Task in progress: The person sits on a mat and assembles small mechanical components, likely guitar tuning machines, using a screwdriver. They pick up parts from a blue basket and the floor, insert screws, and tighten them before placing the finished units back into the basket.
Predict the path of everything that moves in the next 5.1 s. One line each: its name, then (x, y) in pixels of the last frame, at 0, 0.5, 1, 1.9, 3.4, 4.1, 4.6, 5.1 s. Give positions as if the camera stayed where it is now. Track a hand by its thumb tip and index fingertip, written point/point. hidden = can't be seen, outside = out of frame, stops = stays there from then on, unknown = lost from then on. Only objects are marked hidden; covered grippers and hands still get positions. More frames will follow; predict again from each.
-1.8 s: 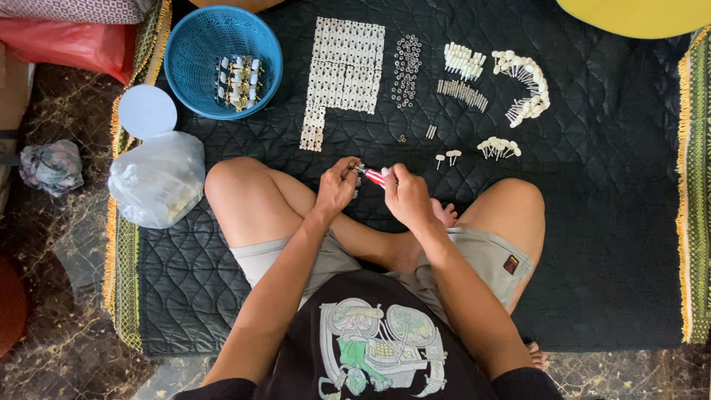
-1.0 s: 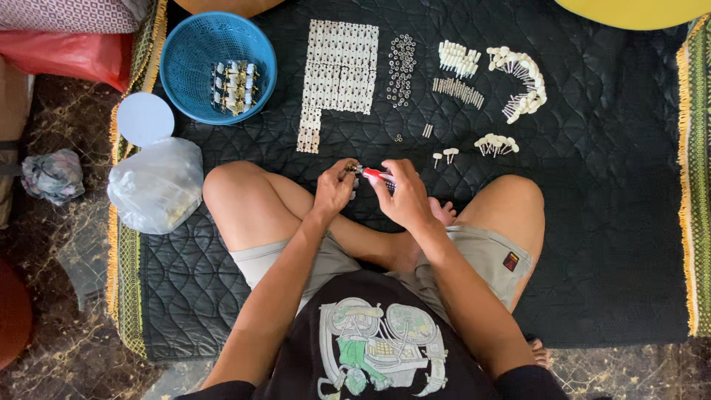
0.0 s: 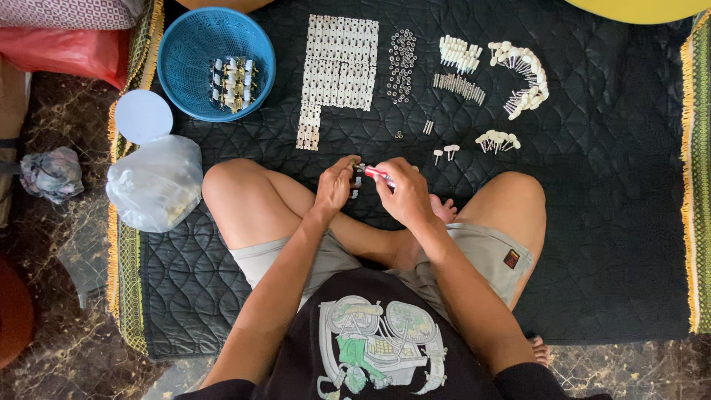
screwdriver with stars-and-stripes handle: (377, 174) (375, 173) (375, 172) (374, 173) (388, 168) (392, 193) (395, 207) (395, 207)
gold tuning machine strip with white buttons: (353, 181) (352, 180) (352, 179) (353, 180) (353, 182) (359, 196) (358, 197) (360, 191)
left hand: (348, 166)/(360, 156) (349, 168)/(360, 159) (348, 169)/(359, 154) (351, 161)/(361, 159) (349, 157)/(359, 162) (368, 172)/(375, 171) (367, 172)/(375, 176) (364, 182)/(372, 173)
right hand: (378, 177)/(377, 169) (376, 179)/(380, 165) (377, 181)/(376, 163) (377, 182)/(374, 169) (386, 173)/(390, 165) (369, 179)/(366, 172) (366, 181)/(365, 174) (403, 147)/(402, 144)

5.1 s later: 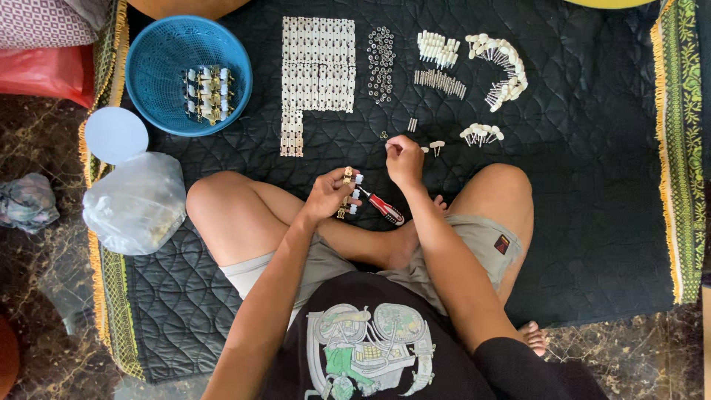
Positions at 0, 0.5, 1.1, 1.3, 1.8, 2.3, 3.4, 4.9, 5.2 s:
gold tuning machine strip with white buttons: (348, 193) (354, 192) (355, 196) (353, 195) (349, 192) (345, 189) (342, 175) stops
small white tuner post: hidden hidden hidden (361, 163) (365, 162) (363, 162) (370, 166) (373, 172) (373, 172)
left hand: (351, 184)/(358, 174) (360, 187)/(367, 179) (364, 193)/(369, 185) (361, 192)/(365, 183) (356, 186)/(360, 176) (352, 184)/(354, 173) (347, 171)/(348, 164) stops
right hand: (387, 145)/(386, 141) (377, 140)/(378, 140) (355, 172)/(352, 171) (361, 158)/(356, 154) (363, 159)/(359, 148) (362, 161)/(361, 151) (368, 164)/(368, 158) (376, 170)/(372, 165) (374, 169)/(373, 163)

